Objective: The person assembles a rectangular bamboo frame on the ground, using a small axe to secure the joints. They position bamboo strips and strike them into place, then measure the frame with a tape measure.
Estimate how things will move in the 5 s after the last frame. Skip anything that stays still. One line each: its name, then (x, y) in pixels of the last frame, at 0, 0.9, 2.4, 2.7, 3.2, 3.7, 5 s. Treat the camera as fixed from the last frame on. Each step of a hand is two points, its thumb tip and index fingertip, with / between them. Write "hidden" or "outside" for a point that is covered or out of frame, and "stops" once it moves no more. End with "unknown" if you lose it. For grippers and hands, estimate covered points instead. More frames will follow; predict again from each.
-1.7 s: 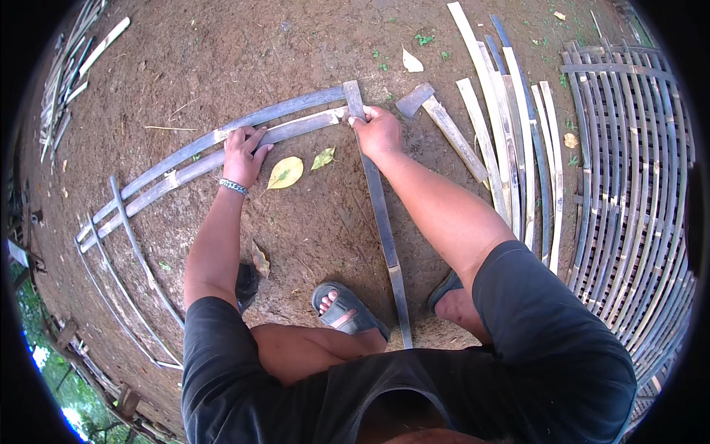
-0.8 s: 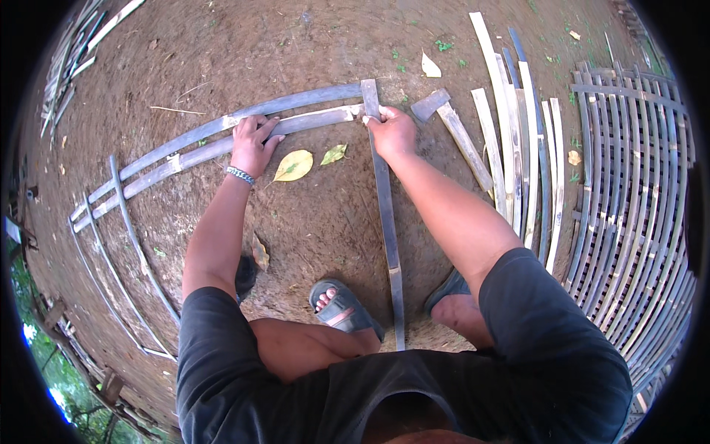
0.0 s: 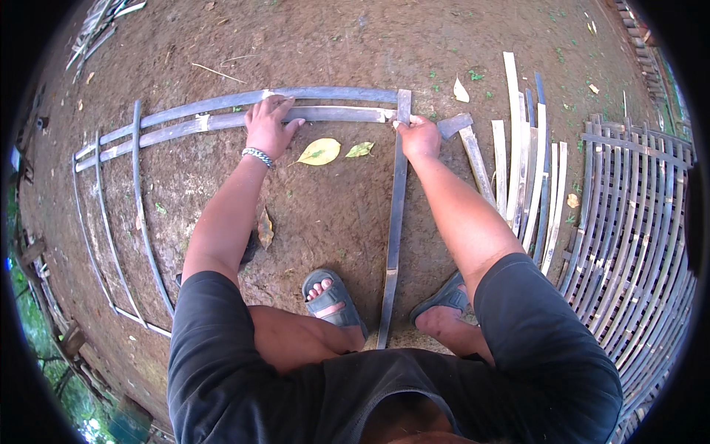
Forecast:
small axe with wooden handle: (473, 153) (473, 153) (473, 153) (473, 153) (473, 153) (473, 150) (437, 140)
black plastic bag: (248, 249) (229, 251) (227, 258) stops
left hand: (298, 121)/(291, 98) (216, 271)/(219, 270) (397, 119)/(385, 106) (400, 112)/(397, 110) (400, 118)/(397, 116) stops
right hand: (395, 125)/(406, 124) (417, 134)/(432, 123) (440, 168)/(440, 163) (439, 183)/(438, 179) (439, 177)/(438, 173) (469, 175)/(477, 153) (447, 179)/(451, 159)

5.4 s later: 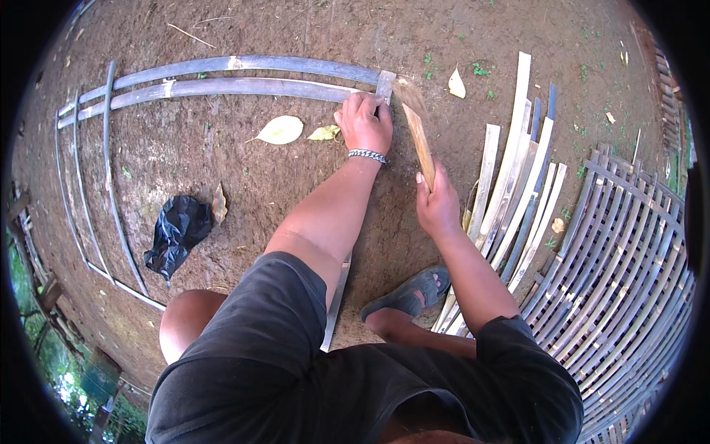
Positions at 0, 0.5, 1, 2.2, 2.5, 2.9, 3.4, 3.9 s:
small axe with wooden handle: (417, 133) (419, 129) (416, 130) (413, 134) (410, 135) (407, 132) (409, 135) (381, 143)
left hand: (383, 105)/(380, 105) (382, 103)/(379, 100) (374, 115)/(350, 87) (376, 117)/(352, 88) unknown
right hand: (419, 178)/(430, 155) (422, 177)/(431, 155) (419, 179)/(428, 152) (423, 182)/(431, 158) (423, 180)/(431, 155) (422, 179)/(428, 151) (427, 184)/(429, 152) (403, 189)/(408, 160)

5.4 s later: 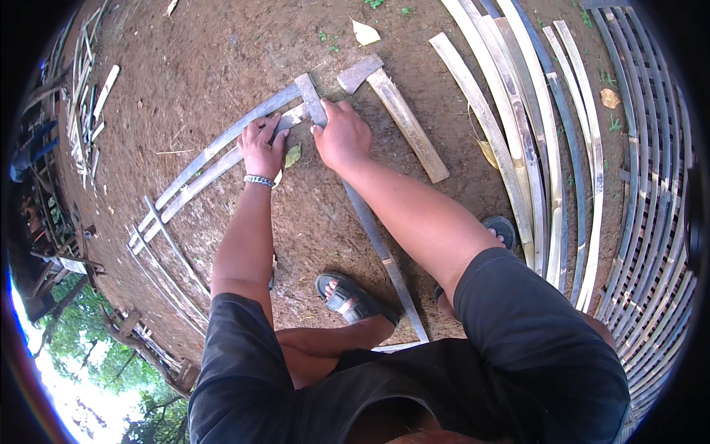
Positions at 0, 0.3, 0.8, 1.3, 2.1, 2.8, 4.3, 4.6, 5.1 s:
small axe with wooden handle: (399, 113) (399, 113) (399, 113) (399, 113) (406, 99) (347, 112) (375, 104) (378, 99) (398, 99)
left hand: (286, 134)/(279, 115) (287, 132)/(282, 115) (289, 130)/(284, 113) (316, 139)/(290, 111) (345, 138)/(304, 107) (346, 138)/(304, 107) unknown
right hand: (316, 130)/(327, 103) (320, 129)/(328, 105) (322, 129)/(329, 103) (323, 127)/(333, 102) (430, 148)/(439, 110) (389, 147)/(388, 116) (406, 136)/(408, 118) (411, 132)/(414, 119) (400, 133)/(401, 118)

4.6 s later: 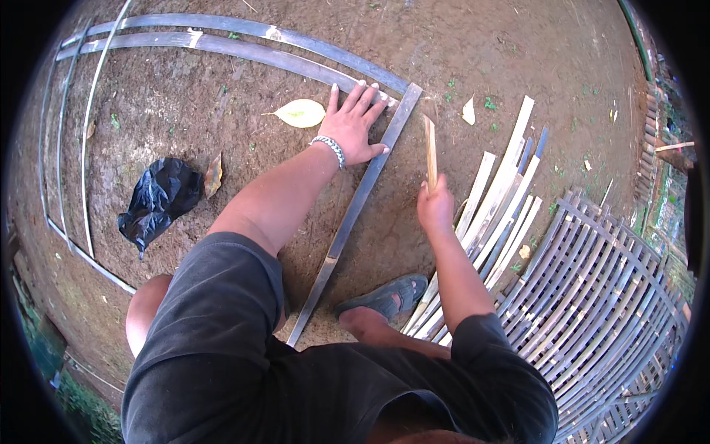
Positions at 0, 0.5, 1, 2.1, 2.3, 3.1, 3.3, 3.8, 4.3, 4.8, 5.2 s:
small axe with wooden handle: (430, 150) (454, 170) (422, 153) (445, 172) (445, 168) (442, 168) (453, 175) (442, 257) (480, 308) (494, 307) (378, 334)
black plastic bag: (162, 200) (162, 200) (162, 200) (162, 200) (158, 199) (145, 216) (128, 260) (182, 396) (228, 439) outside (255, 442)
left hand: (383, 146)/(383, 97) (383, 147)/(384, 98) (383, 146)/(383, 98) (185, 201)/(137, 195) (183, 210)/(145, 203) (152, 222)/(153, 217) (147, 260)/(149, 256) (199, 394)/(199, 388) (238, 433)/(235, 427) outside/(271, 440) outside/(270, 440)
right hand: (424, 186)/(431, 180) (425, 183)/(432, 175) (417, 186)/(421, 181) (434, 198)/(453, 182) (435, 201)/(453, 188) (432, 195)/(448, 186) (442, 194)/(449, 186) (433, 283)/(443, 280) (485, 341)/(496, 319) (505, 341)/(511, 330) (401, 376)/(424, 349)

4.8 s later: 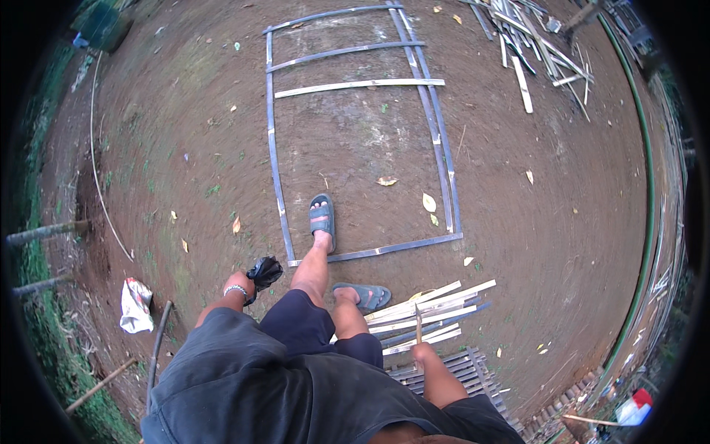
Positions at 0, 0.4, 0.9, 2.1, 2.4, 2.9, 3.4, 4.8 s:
small axe with wooden handle: (418, 326) (396, 267) (441, 227) (485, 70) (486, 25) outside outside outside
black plastic bag: (264, 273) (245, 268) (240, 250) (323, 152) (321, 140) (406, 83) (451, 48) (352, 38)
left hand: (252, 281)/(246, 280) (237, 282)/(234, 281) (235, 266)/(231, 269) (321, 172)/(313, 184) (325, 158)/(317, 170) (417, 96)/(417, 108) (470, 54)/(473, 63) (367, 37)/(371, 44)
right hand: (410, 347)/(413, 350) (393, 290)/(403, 293) (439, 262)/(447, 263) (493, 96)/(505, 102) (495, 46)/(507, 52) (477, 5)/(483, 7) outside outside

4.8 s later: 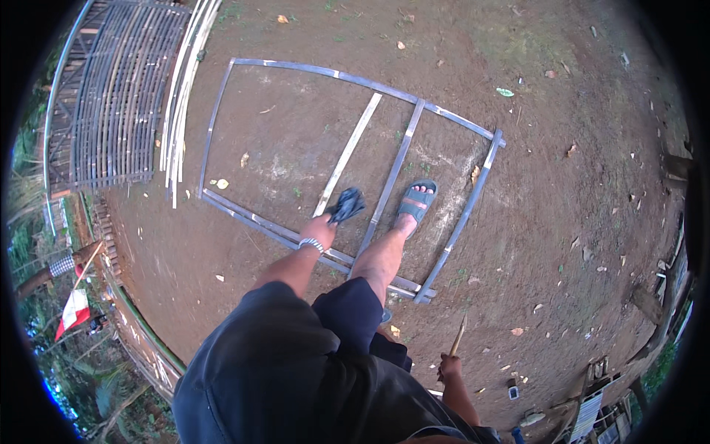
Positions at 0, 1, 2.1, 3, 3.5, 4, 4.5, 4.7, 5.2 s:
small axe with wooden handle: (456, 342) (527, 219) stops
black plastic bag: (346, 205) (462, 154) stops
blue-grey bamboo cross strip with pale patch: (467, 211) (467, 211) (477, 197) stops
left hand: (336, 221)/(329, 218) (467, 137)/(471, 124) (486, 133)/(500, 128) (491, 134)/(504, 133) (492, 133)/(504, 134) (493, 132)/(503, 135) (491, 133)/(503, 135) (491, 134)/(504, 135) (498, 142)/(499, 132)
right hand: (441, 351)/(441, 359) (510, 232)/(521, 236) (475, 190)/(491, 183) stops

